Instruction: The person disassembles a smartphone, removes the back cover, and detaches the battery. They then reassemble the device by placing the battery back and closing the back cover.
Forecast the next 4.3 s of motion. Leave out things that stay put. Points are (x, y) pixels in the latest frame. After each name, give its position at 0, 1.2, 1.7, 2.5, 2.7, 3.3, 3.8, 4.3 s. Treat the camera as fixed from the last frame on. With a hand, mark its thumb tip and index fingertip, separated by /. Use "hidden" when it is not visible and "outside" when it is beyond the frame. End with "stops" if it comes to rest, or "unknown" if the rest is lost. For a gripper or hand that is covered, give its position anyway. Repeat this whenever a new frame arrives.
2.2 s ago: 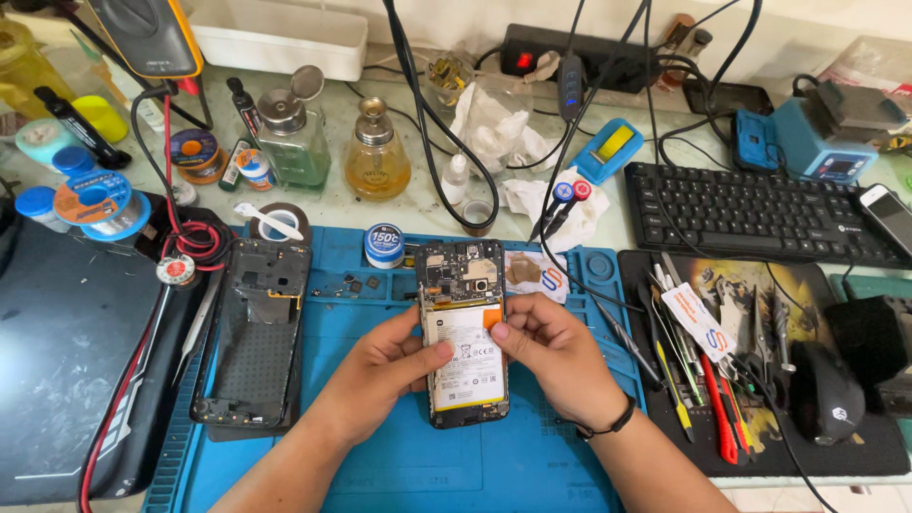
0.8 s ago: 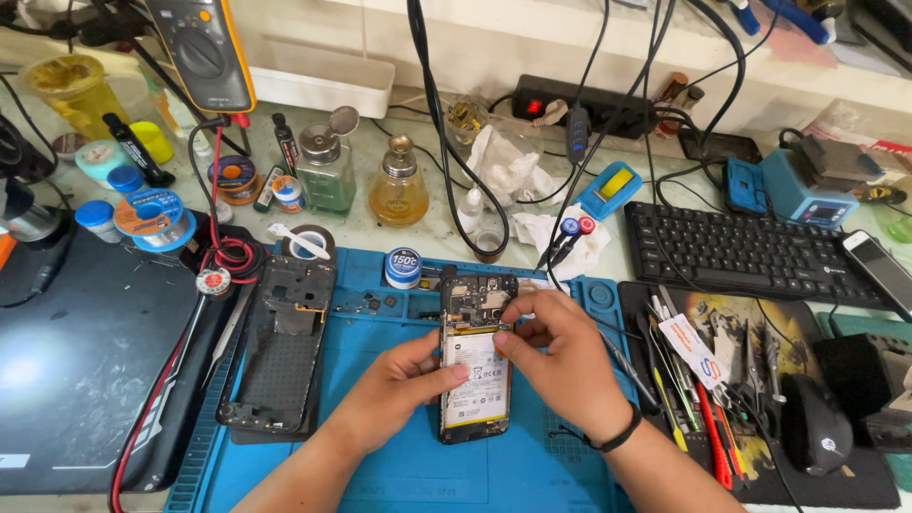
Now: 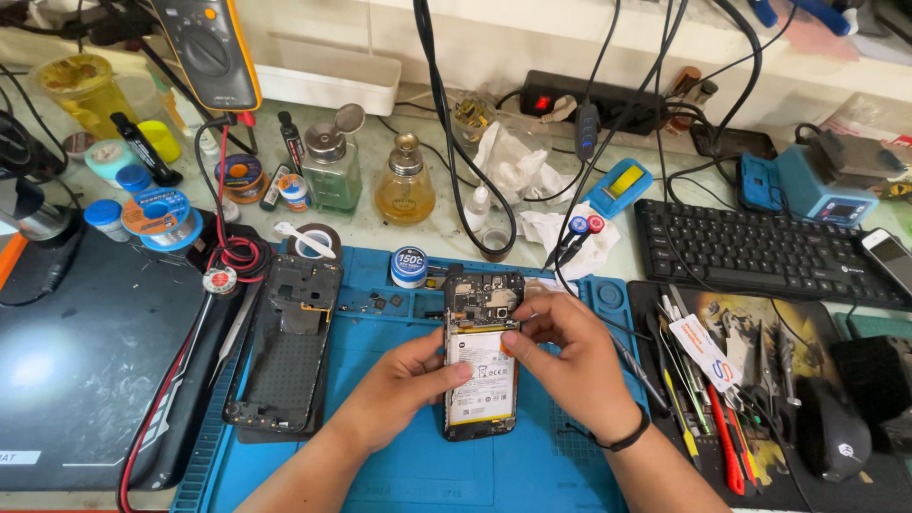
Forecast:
opened smartphone with white battery: (483, 355) (465, 336) (466, 328) (465, 327) (464, 328) (461, 328) (419, 310) (422, 319)
small black speaker module: (482, 429) (481, 408) (487, 398) (488, 399) (488, 398) (499, 395) (481, 366) (474, 381)
left hand: (466, 371)/(479, 335) (450, 351)/(461, 316) (455, 354)/(462, 317) (455, 356)/(458, 317) (458, 361)/(465, 320) (466, 371)/(475, 341) (434, 334)/(435, 306) (434, 339)/(439, 310)
right hand: (507, 339)/(517, 318) (502, 357)/(503, 319) (504, 351)/(501, 316) (502, 348)/(501, 312) (502, 349)/(501, 311) (499, 348)/(495, 311) (503, 356)/(504, 336) (488, 390)/(484, 365)

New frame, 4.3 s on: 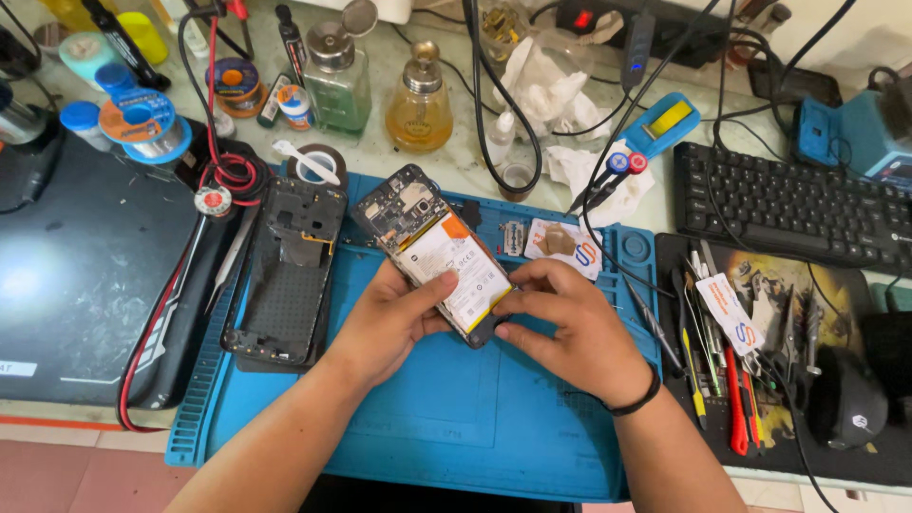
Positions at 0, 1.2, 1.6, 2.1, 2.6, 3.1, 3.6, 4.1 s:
opened smartphone with white battery: (435, 255) (427, 245) (417, 248) (424, 264) (425, 264) (425, 256) stops
small black speaker module: (487, 326) (498, 301) (504, 269) (512, 258) (512, 261) (516, 264) (510, 275) (509, 277)
right hand: (501, 337)/(499, 311) (533, 297)/(532, 270) (544, 296)/(517, 276) (555, 288)/(519, 266) (545, 280)/(521, 268) (536, 282)/(520, 271) (523, 290)/(523, 270) (522, 290)/(523, 270)

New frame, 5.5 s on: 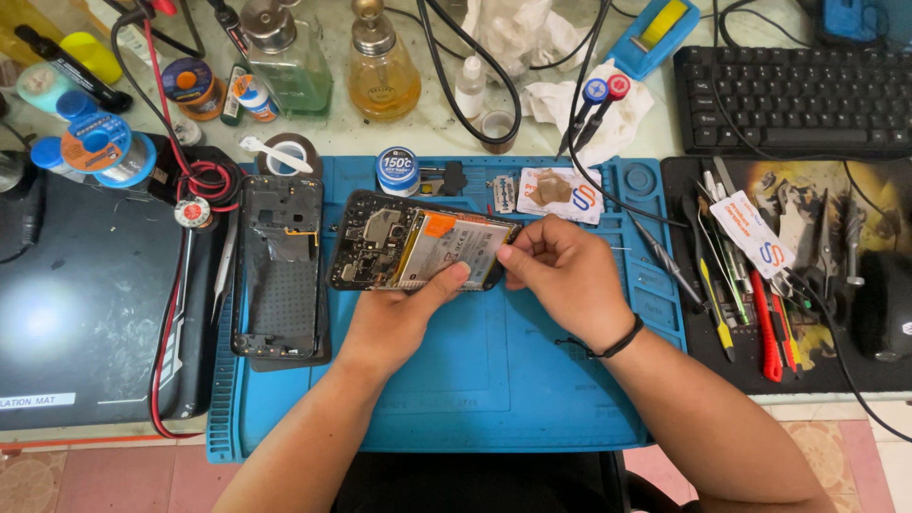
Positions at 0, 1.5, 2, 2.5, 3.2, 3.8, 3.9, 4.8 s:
opened smartphone with white battery: (423, 245) (416, 242) (417, 238) (417, 233) (422, 242) (455, 239) stops
small black speaker module: (502, 262) (534, 267) (427, 282) (362, 303) (287, 326) stops
left hand: (460, 273)/(457, 248) (451, 271)/(448, 241) (450, 286)/(449, 251) (455, 300)/(463, 266) (440, 280)/(446, 244) (448, 277)/(460, 244) stops
right hand: (504, 252)/(514, 256) (539, 250)/(550, 244) (465, 296)/(455, 282) (254, 336)/(249, 336) (479, 246)/(485, 221) (504, 291)/(497, 282) (503, 293)/(496, 282) (507, 293)/(503, 288)

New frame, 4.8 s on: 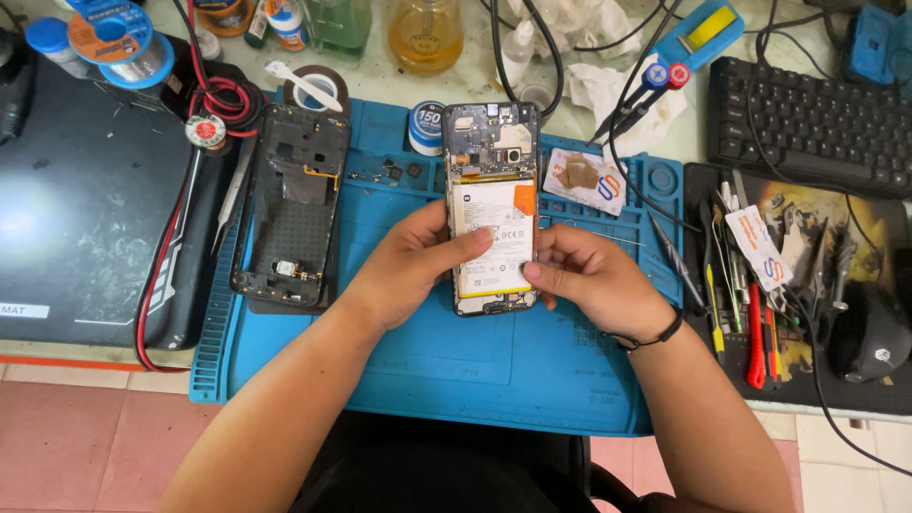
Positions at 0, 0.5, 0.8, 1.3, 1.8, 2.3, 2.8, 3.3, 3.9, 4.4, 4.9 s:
left hand: (485, 238)/(500, 212) (487, 243)/(500, 215) (486, 247)/(499, 219) (483, 251)/(501, 226) (468, 226)/(498, 211) (448, 201)/(499, 213) (445, 195)/(504, 228) stops
right hand: (531, 271)/(525, 265) (529, 274)/(526, 267) (527, 276)/(524, 269) (513, 227)/(520, 195) (507, 218)/(505, 182) (494, 219)/(500, 181) (491, 226)/(513, 195) (490, 223)/(519, 200) (525, 229)/(524, 184) (506, 237)/(502, 193) (508, 226)/(508, 190)

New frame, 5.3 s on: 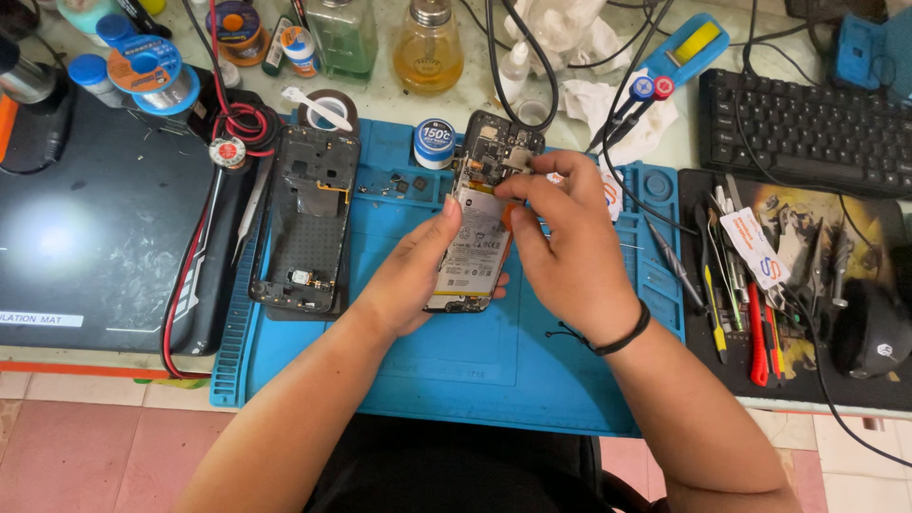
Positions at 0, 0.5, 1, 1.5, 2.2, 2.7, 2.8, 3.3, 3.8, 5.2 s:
right hand: (518, 210)/(503, 189) (522, 210)/(513, 195) (529, 211)/(530, 177) (506, 228)/(516, 184) (530, 221)/(533, 209) (531, 224)/(534, 195) (536, 224)/(537, 198) (524, 220)/(529, 201) (507, 228)/(524, 194) (500, 235)/(532, 206)

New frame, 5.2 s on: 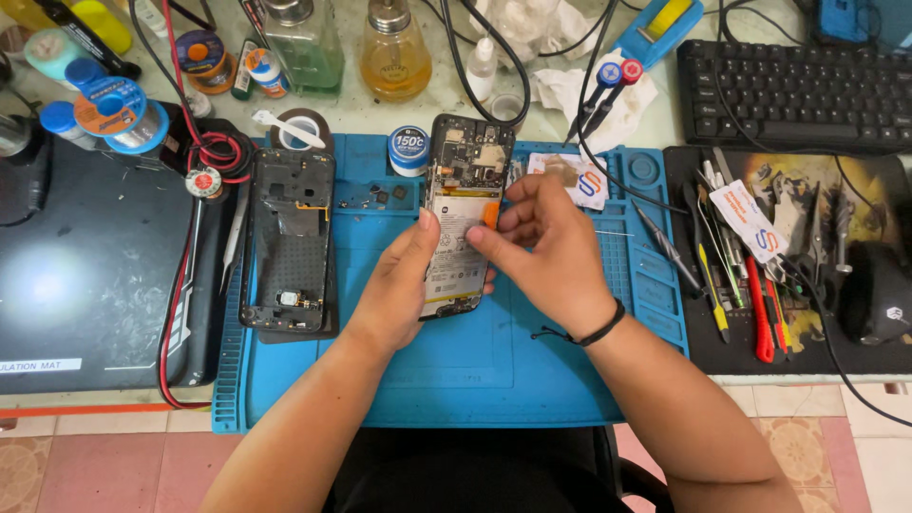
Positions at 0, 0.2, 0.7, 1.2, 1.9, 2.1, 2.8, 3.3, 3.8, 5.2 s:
opened smartphone with white battery: (462, 217) (464, 215) (453, 213) (459, 212) (460, 212) (463, 214) (460, 213) (459, 213) (443, 207) (459, 215)
left hand: (421, 208)/(482, 220) (421, 208)/(481, 220) (413, 202)/(479, 213) (425, 206)/(478, 216) (438, 213)/(475, 218) (429, 206)/(483, 219) (426, 206)/(480, 215) (414, 199)/(480, 212) (405, 197)/(463, 198) (413, 204)/(479, 213)
right hand: (481, 238)/(511, 205) (501, 217)/(508, 194) (487, 234)/(498, 212) (489, 240)/(512, 200) (497, 244)/(492, 197) (499, 246)/(489, 199) (499, 213)/(499, 218) (507, 212)/(498, 212) (476, 260)/(482, 237) (501, 211)/(502, 212)

